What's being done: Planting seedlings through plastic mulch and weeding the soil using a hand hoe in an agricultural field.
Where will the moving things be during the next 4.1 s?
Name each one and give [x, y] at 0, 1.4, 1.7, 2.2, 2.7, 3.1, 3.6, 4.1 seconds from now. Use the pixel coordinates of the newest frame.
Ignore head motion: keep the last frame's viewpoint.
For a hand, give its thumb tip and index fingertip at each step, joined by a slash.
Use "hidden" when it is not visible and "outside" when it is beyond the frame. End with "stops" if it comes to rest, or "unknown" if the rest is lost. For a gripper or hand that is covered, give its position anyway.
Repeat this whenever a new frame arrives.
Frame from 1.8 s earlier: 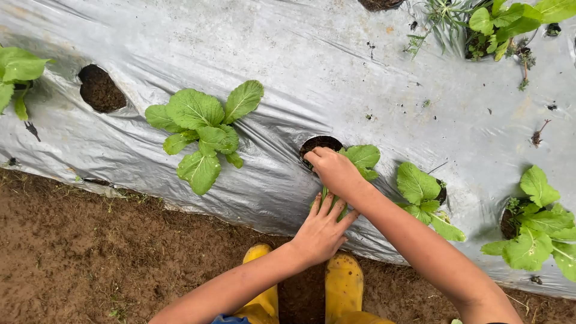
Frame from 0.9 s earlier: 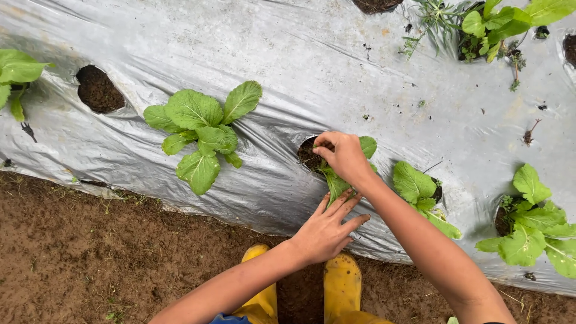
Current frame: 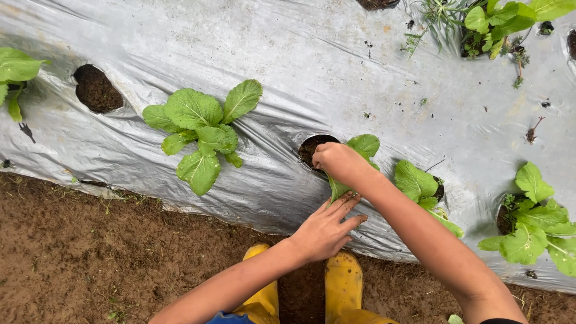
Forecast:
bunch of small weeds with soil and a thin twig: hidden hidden hidden hidden hidden hidden [331, 150] [383, 169]
left hand: [349, 237]/[364, 218] [351, 219]/[357, 213] [352, 228]/[357, 224] [352, 235]/[358, 231] [351, 237]/[357, 232] [351, 238]/[358, 236] [354, 242]/[360, 238] [354, 198]/[370, 194]
right hand: [318, 165]/[321, 166] [312, 152]/[307, 142] [309, 168]/[306, 168] [321, 161]/[305, 155] [311, 162]/[308, 163] [312, 157]/[307, 160] [333, 147]/[329, 147] [380, 167]/[375, 161]

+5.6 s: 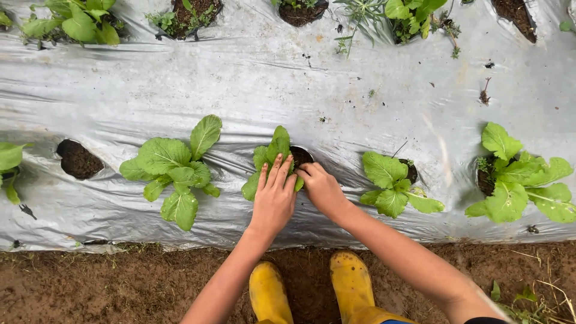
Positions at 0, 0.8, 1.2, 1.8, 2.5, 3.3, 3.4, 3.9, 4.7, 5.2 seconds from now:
bunch of small weeds with soil and a thin twig: hidden [410, 200] [443, 200] [420, 176] [414, 165] [397, 170] [396, 169] [397, 169] [387, 170] [429, 173]
left hand: [295, 188]/[295, 176] [358, 203]/[357, 195] [400, 237]/[410, 227] [408, 194]/[416, 185] [386, 191]/[395, 184] [384, 197]/[395, 192] [384, 196]/[394, 191] [385, 198]/[392, 195] stops
right hand: [307, 176]/[300, 175] [408, 201]/[398, 190] [449, 199]/[440, 190] [418, 178]/[414, 174] [411, 164]/[410, 160] [402, 171]/[397, 170] [402, 170]/[398, 169] [396, 173]/[389, 168] [386, 177]/[384, 175] [417, 171]/[419, 169]

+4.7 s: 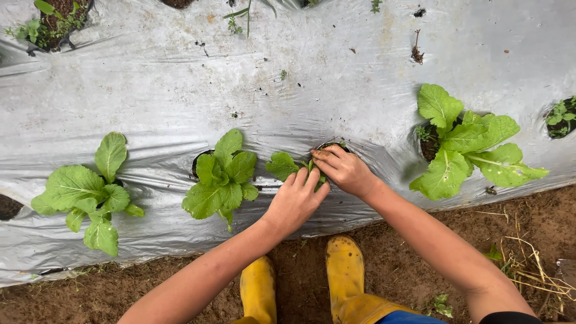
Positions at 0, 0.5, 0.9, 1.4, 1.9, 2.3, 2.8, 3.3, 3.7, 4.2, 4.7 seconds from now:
bunch of small weeds with soil and a thin twig: [317, 155] [358, 153] [328, 152] [352, 160] [345, 141] [330, 155] [322, 151] [319, 152] [365, 156] [350, 141] [341, 160]
right hand: [316, 163]/[315, 160] [345, 152]/[346, 151] [328, 160]/[321, 156] [349, 158]/[341, 156] [344, 142]/[341, 144] [332, 162]/[326, 159] [325, 157]/[320, 152] [318, 162]/[316, 159] [355, 152]/[353, 152] [348, 143]/[346, 144] [343, 165]/[339, 164]

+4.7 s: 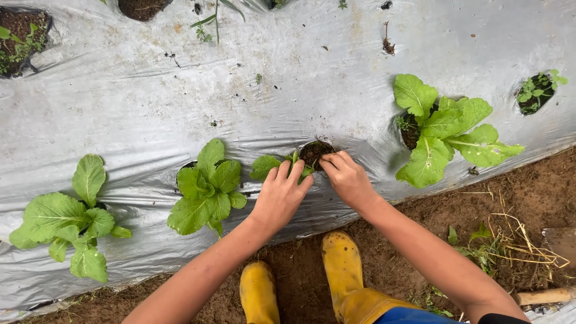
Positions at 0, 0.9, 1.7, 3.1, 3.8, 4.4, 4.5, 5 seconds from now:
bunch of small weeds with soil and a thin twig: [324, 158] [364, 219] [471, 272] hidden hidden hidden hidden hidden
left hand: [300, 183]/[304, 179] [324, 204]/[343, 195] [433, 243]/[444, 241] [512, 230]/[507, 219] [437, 168]/[440, 150] [413, 170]/[424, 141] [409, 172]/[420, 143] [412, 160]/[426, 133]
right hand: [327, 163]/[322, 162] [375, 217]/[360, 208] [476, 274]/[460, 256] [560, 262]/[539, 238] [481, 155]/[478, 155] [415, 148]/[411, 142] [417, 141]/[410, 139] [436, 145]/[434, 141]

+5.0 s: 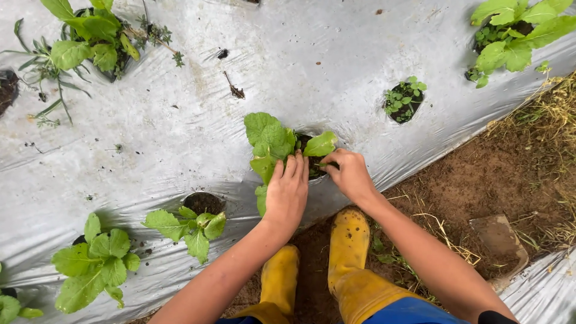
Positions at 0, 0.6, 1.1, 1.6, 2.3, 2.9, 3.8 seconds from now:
small clump of thin green weeds: [320, 166] [323, 164] [325, 163] [318, 169] [319, 148] [309, 164] [307, 152]
left hand: [299, 189]/[305, 160] [299, 186]/[303, 158] [301, 188]/[300, 165] [300, 185]/[297, 164] [297, 191]/[298, 162] [290, 189]/[295, 162] [289, 194]/[295, 163]
right hand: [325, 166]/[322, 163] [315, 169]/[313, 167] [332, 164]/[324, 160] [327, 164]/[320, 165] [322, 156]/[315, 150] [318, 166]/[315, 167] [309, 145]/[301, 144]

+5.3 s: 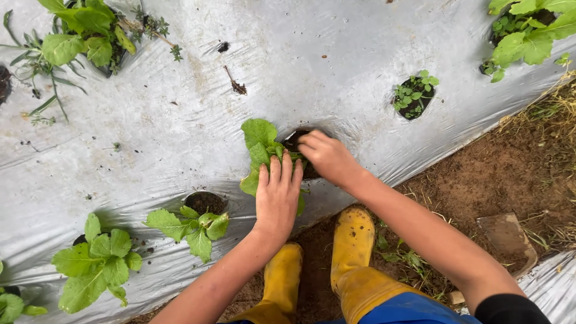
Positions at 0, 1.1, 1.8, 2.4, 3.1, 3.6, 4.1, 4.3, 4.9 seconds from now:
small clump of thin green weeds: hidden [340, 169] [385, 227] [385, 227] hidden hidden hidden hidden hidden
small dark green weed sprig: hidden hidden hidden hidden [272, 157] [272, 157] [279, 156] [287, 152] hidden
left hand: [292, 192]/[297, 164] [292, 193]/[299, 165] [311, 195]/[322, 167] [335, 245]/[331, 235] [332, 193]/[332, 173] [344, 194]/[344, 175] [344, 198]/[342, 183] [345, 200]/[342, 186] [339, 201]/[340, 187]
right hand: [304, 147]/[301, 151] [341, 174]/[335, 169] [472, 269]/[451, 245] [418, 213]/[415, 210] [375, 184]/[369, 179] [282, 164]/[279, 144] [282, 149]/[277, 145] [293, 153]/[286, 148] [316, 164]/[309, 163]

